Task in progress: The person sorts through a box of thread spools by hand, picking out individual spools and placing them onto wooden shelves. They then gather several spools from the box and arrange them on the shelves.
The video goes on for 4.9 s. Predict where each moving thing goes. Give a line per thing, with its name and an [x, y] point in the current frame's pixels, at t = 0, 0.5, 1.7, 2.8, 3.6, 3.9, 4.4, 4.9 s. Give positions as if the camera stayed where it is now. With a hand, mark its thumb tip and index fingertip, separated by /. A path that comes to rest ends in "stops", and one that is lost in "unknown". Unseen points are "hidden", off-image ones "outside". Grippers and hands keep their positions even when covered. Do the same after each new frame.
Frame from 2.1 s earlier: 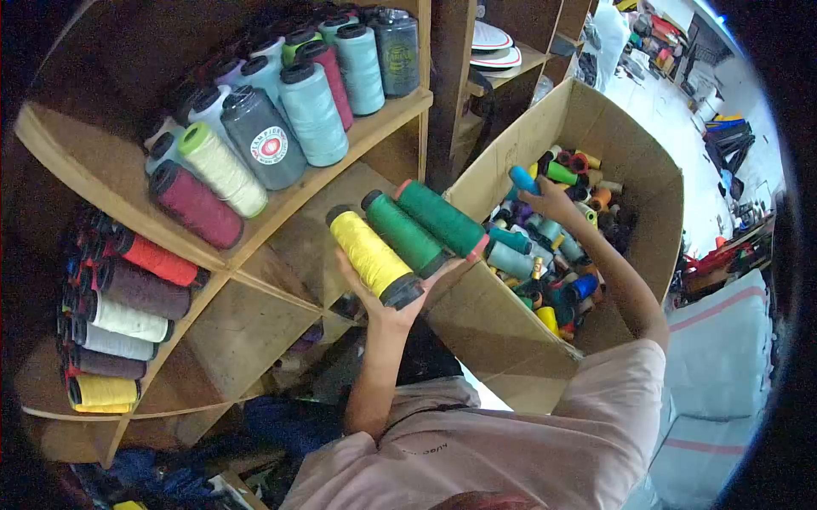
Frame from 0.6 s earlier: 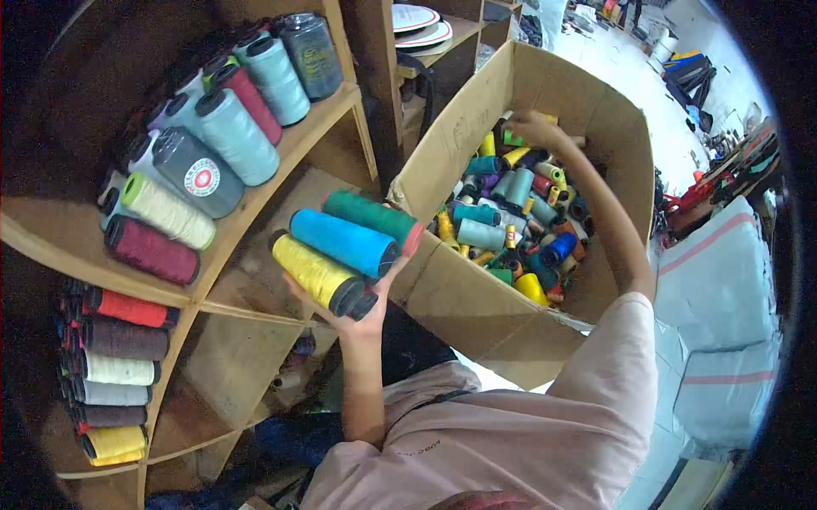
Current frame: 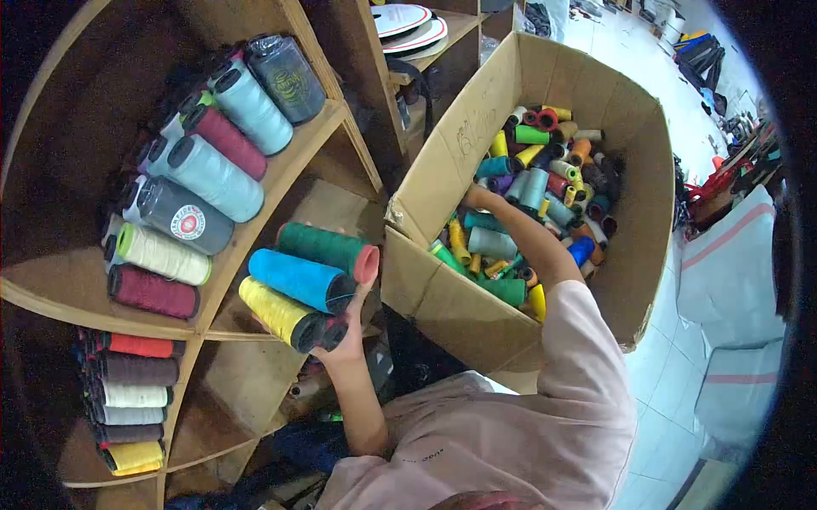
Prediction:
blue thread spool: [300, 280] [298, 288] [265, 441] [266, 450] [202, 393] [200, 354] hidden hidden
yellow thread spool: [281, 314] [289, 318] [287, 425] [288, 437] stops
green thread spool with black core: hidden hidden [309, 421] hidden [286, 416] stops
dark green thread spool with red core: [328, 250] [331, 254] [280, 397] hidden [285, 406] stops
maroon thread spool: [329, 331] hidden hidden [301, 448] stops
left hand: [250, 314]/[282, 241] [247, 325]/[289, 245] [264, 437]/[272, 394] [274, 447]/[273, 418] [275, 439]/[273, 414] [276, 445]/[273, 421] stops
right hand: [449, 196]/[443, 177] [453, 191]/[452, 187] [295, 425]/[294, 401] [293, 440]/[281, 419] [208, 378]/[211, 374] [208, 359]/[198, 335] [207, 347]/[198, 334] [215, 349]/[211, 340]

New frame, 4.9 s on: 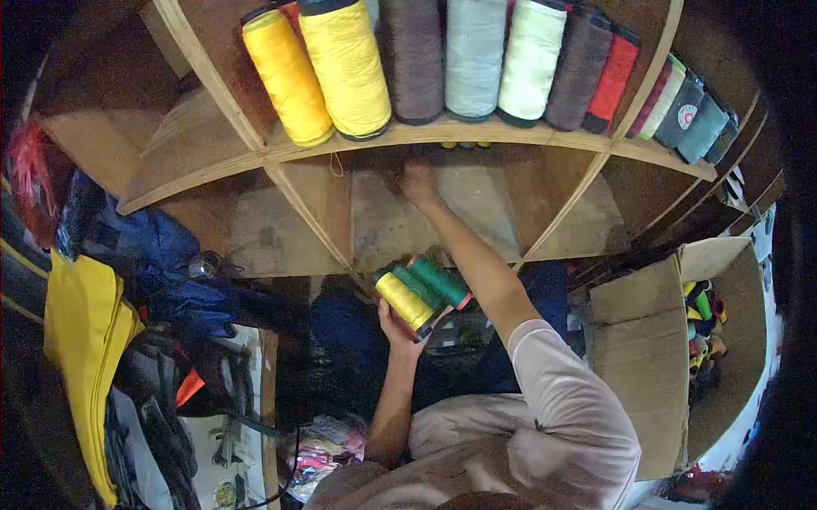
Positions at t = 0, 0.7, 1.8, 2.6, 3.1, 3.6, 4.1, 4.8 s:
yellow thread spool: [405, 301] [405, 298] [381, 314] [384, 180] [383, 155] [389, 154] [390, 147] [390, 147]
green thread spool with black core: [420, 288] [420, 287] hidden [399, 289] stops
dark green thread spool with red core: [439, 282] [440, 281] [413, 265] [419, 274] stops
maroon thread spool: [403, 322] [405, 323] [400, 314] [391, 312] stops
right hand: [396, 168]/[401, 159] [392, 166]/[404, 148] [408, 313]/[407, 279] [388, 183]/[393, 169] [383, 165]/[400, 140] [382, 179]/[387, 177] stops

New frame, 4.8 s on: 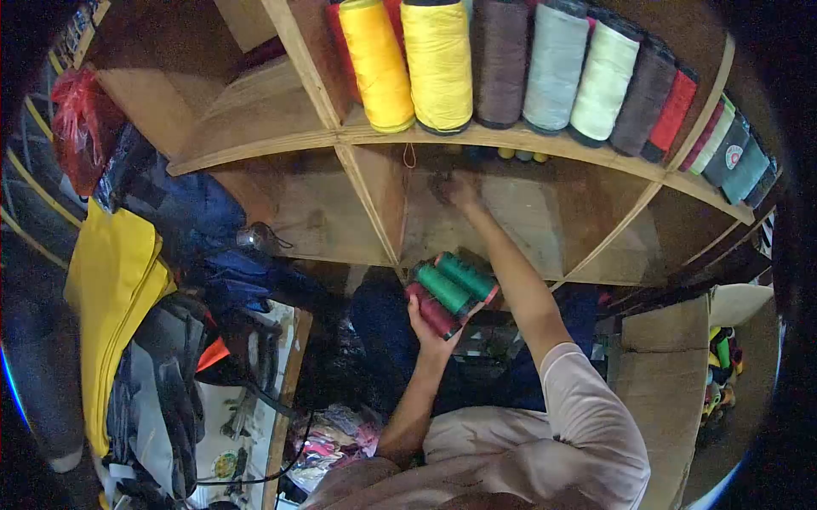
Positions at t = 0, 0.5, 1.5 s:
right hand: [442, 183]/[447, 176] [440, 180]/[450, 167] [476, 282]/[478, 262]

